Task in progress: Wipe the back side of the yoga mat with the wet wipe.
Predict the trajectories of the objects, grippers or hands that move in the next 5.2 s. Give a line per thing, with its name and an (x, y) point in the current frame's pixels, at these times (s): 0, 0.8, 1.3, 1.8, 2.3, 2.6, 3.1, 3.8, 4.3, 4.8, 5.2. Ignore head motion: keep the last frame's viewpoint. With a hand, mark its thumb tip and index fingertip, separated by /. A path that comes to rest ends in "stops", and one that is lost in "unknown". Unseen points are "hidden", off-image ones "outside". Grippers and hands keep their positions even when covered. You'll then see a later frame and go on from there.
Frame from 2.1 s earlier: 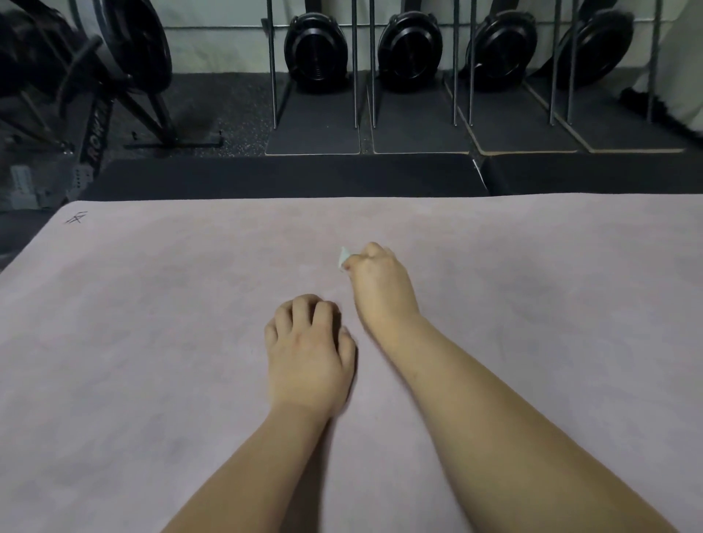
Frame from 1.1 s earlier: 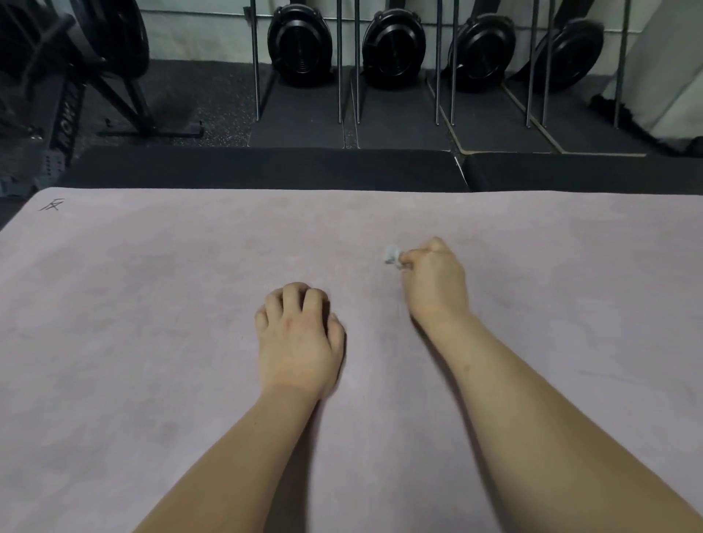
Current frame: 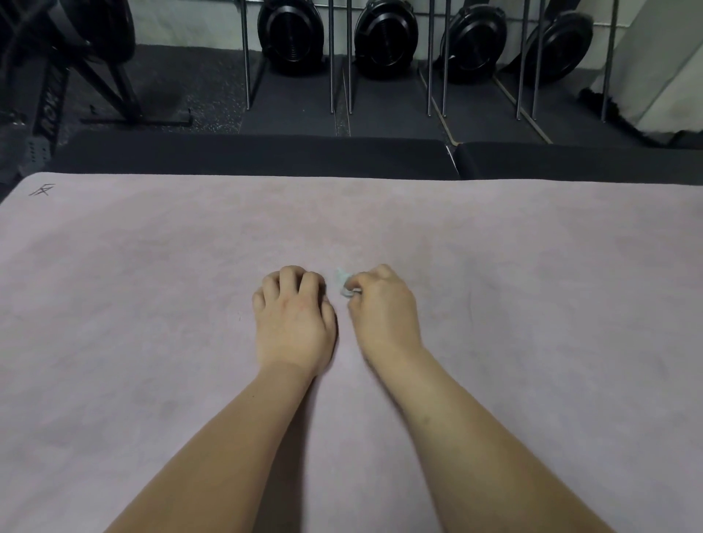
crumpled white wet wipe: (346, 285) (374, 285) (427, 299) (369, 320) (429, 328) (316, 362) (415, 359) (322, 415) (428, 379) (335, 430) (399, 424)
left hand: (318, 304)/(315, 295) (309, 327)/(309, 308) (304, 340)/(299, 312) (303, 343)/(299, 311) (302, 341)/(298, 310) (298, 340)/(299, 310) (317, 381)/(309, 347) (306, 399)/(307, 344) (309, 395)/(307, 342) (311, 443)/(308, 386) (314, 451)/(306, 396)
right hand: (358, 298)/(345, 290) (374, 302)/(373, 300) (450, 311)/(445, 307) (377, 339)/(367, 329) (445, 348)/(442, 340) (320, 387)/(312, 380) (428, 370)/(417, 360) (335, 421)/(328, 411) (435, 392)/(436, 386) (347, 460)/(341, 445) (424, 452)/(404, 428)

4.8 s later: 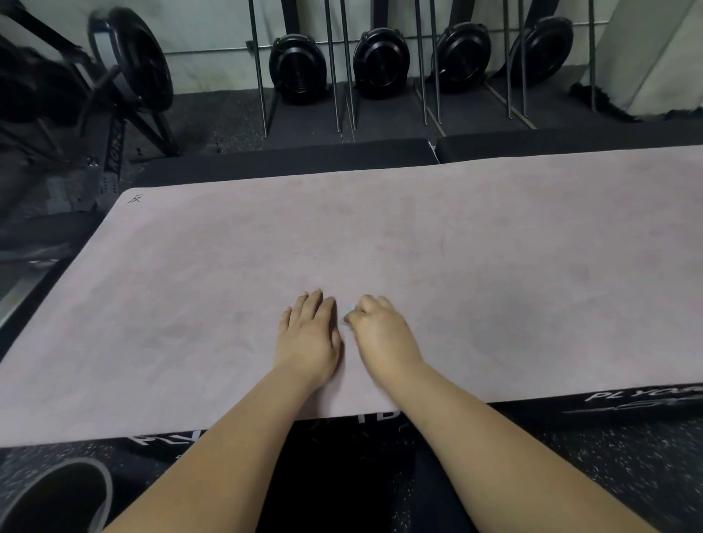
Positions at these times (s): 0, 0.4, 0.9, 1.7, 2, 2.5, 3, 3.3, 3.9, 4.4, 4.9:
crumpled white wet wipe: (347, 320) (390, 314) (422, 327) (403, 337) (375, 356) (429, 358) (450, 375) (414, 402) (446, 394) (427, 372) (428, 343)
left hand: (331, 325)/(328, 296) (334, 330)/(327, 302) (334, 333)/(327, 304) (333, 345)/(325, 316) (334, 349)/(325, 315) (358, 355)/(349, 320) (382, 371)/(368, 329) (388, 373)/(368, 330) (390, 362)/(366, 337) (389, 350)/(369, 342) (392, 332)/(374, 320)
right hand: (356, 338)/(352, 330) (408, 330)/(394, 319) (430, 331)/(425, 324) (406, 355)/(412, 347) (379, 359)/(382, 355) (430, 365)/(432, 355) (449, 383)/(452, 375) (415, 409)/(412, 401) (445, 401)/(448, 396) (435, 379)/(432, 374) (433, 350)/(430, 345)

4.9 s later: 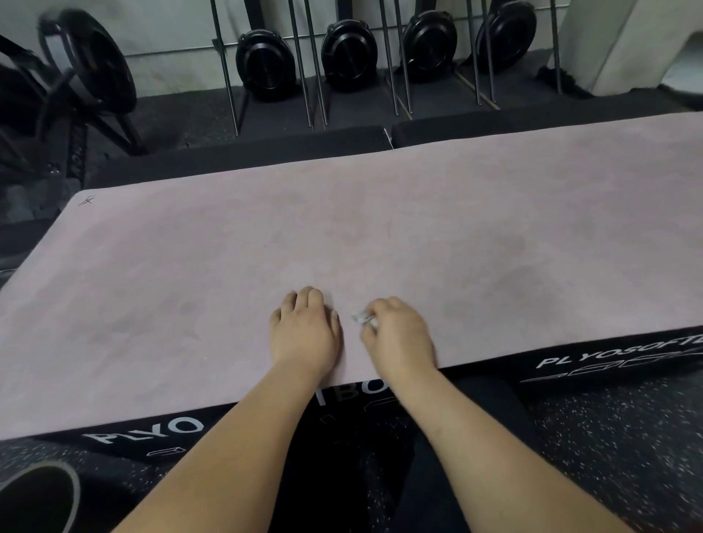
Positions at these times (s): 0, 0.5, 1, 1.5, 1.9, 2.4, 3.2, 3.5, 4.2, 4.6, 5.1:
crumpled white wet wipe: (366, 319) (406, 288) (415, 270) (367, 278) (360, 268) (396, 245) (344, 247) (388, 226) (397, 206) (378, 210) (399, 206)
left hand: (332, 311)/(317, 301) (332, 297)/(321, 285) (333, 298)/(321, 290) (334, 298)/(321, 289) (334, 298)/(321, 295) (319, 275)/(314, 271) (331, 264)/(327, 259) (327, 253)/(324, 248) (334, 251)/(329, 239) (334, 250)/(330, 239) (333, 229)/(326, 229)
right hand: (371, 325)/(368, 320) (407, 294)/(407, 289) (419, 280)/(420, 278) (371, 287)/(373, 283) (364, 275)/(366, 273) (397, 253)/(399, 249) (352, 248)/(350, 246) (394, 230)/(394, 229) (402, 211)/(400, 208) (383, 212)/(384, 210) (400, 210)/(400, 205)

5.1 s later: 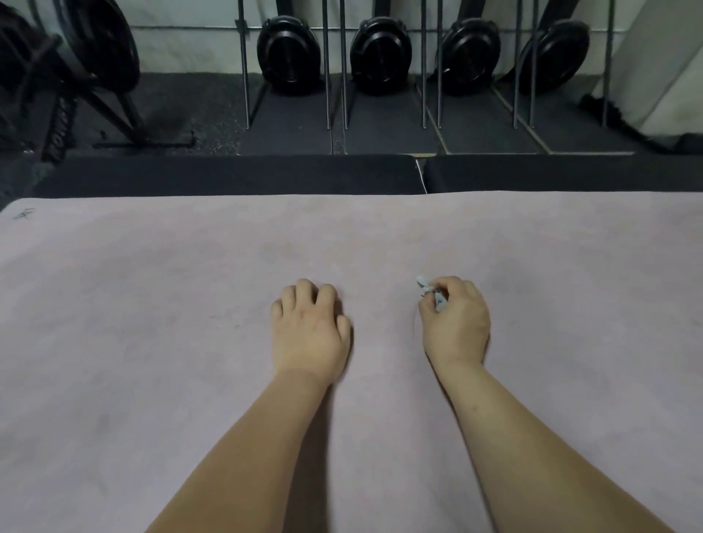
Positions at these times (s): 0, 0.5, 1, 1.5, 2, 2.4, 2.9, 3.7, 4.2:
crumpled white wet wipe: (431, 291) (364, 281) (340, 276) (360, 260) (392, 244) (387, 239) (414, 239) (371, 225) (411, 211)
left hand: (336, 316)/(326, 312) (335, 316)/(326, 310) (332, 314)/(326, 311) (335, 314)/(326, 310) (336, 314)/(326, 309) (337, 313)/(327, 309) (352, 277)/(343, 274) stops
right hand: (432, 298)/(433, 290) (368, 289)/(369, 284) (345, 283)/(342, 277) (366, 264)/(363, 260) (399, 247)/(398, 246) (392, 244)/(395, 245) (420, 237)/(422, 245) (377, 221)/(386, 224) (416, 211)/(425, 213)

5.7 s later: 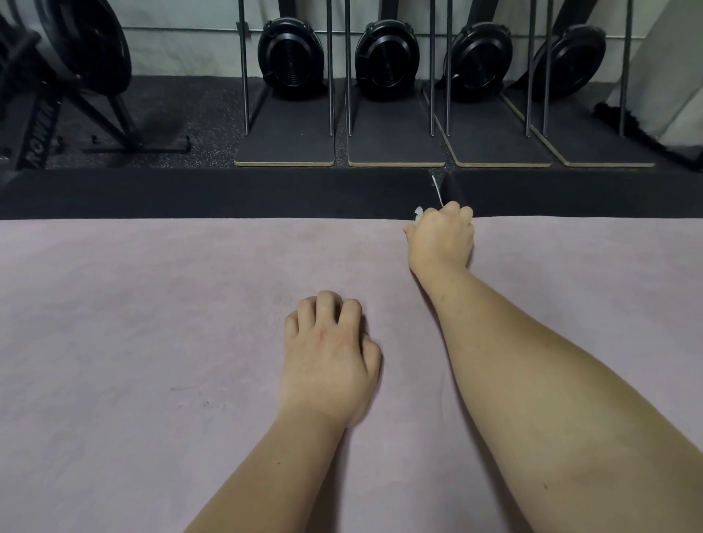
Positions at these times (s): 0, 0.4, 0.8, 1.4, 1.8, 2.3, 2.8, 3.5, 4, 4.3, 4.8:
crumpled white wet wipe: (418, 214) (363, 225) (422, 226) (423, 247) (461, 254) (467, 265) (476, 284) (508, 299) (496, 321) (457, 339) (498, 345)
left hand: (360, 338)/(351, 331) (360, 336)/(351, 330) (360, 337)/(349, 330) (361, 338)/(351, 328) (361, 337)/(350, 327) (361, 337)/(351, 328) (362, 339)/(352, 328) (408, 385)/(408, 369) stops
right hand: (417, 219)/(430, 226) (369, 224)/(372, 228) (426, 220)/(430, 239) (427, 243)/(426, 246) (480, 260)/(478, 258) (477, 269)/(477, 268) (482, 289)/(480, 283) (538, 308)/(532, 301) (513, 324)/(512, 320) (462, 344)/(459, 332) (508, 364)/(510, 357)

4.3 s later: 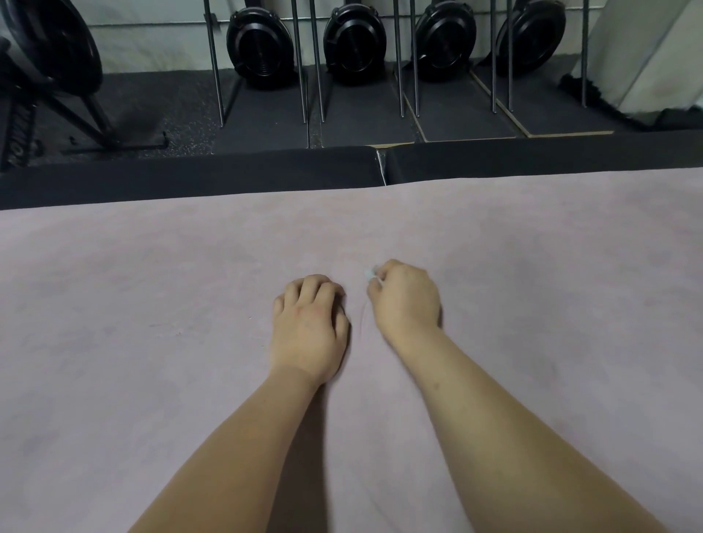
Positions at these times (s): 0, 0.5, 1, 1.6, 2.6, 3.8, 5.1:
crumpled white wet wipe: (376, 275) (410, 278) (422, 294) (426, 306) (378, 363) (389, 394) (442, 383)
left hand: (334, 312)/(336, 300) (333, 312)/(336, 300) (334, 311)/(336, 301) (333, 312)/(335, 301) (337, 368)/(335, 336) (338, 366)/(336, 332) (343, 408)/(342, 367)
right hand: (377, 277)/(379, 271) (418, 292)/(420, 287) (421, 306)/(427, 297) (433, 315)/(438, 312) (381, 371)/(385, 369) (394, 403)/(397, 396) (459, 394)/(473, 397)

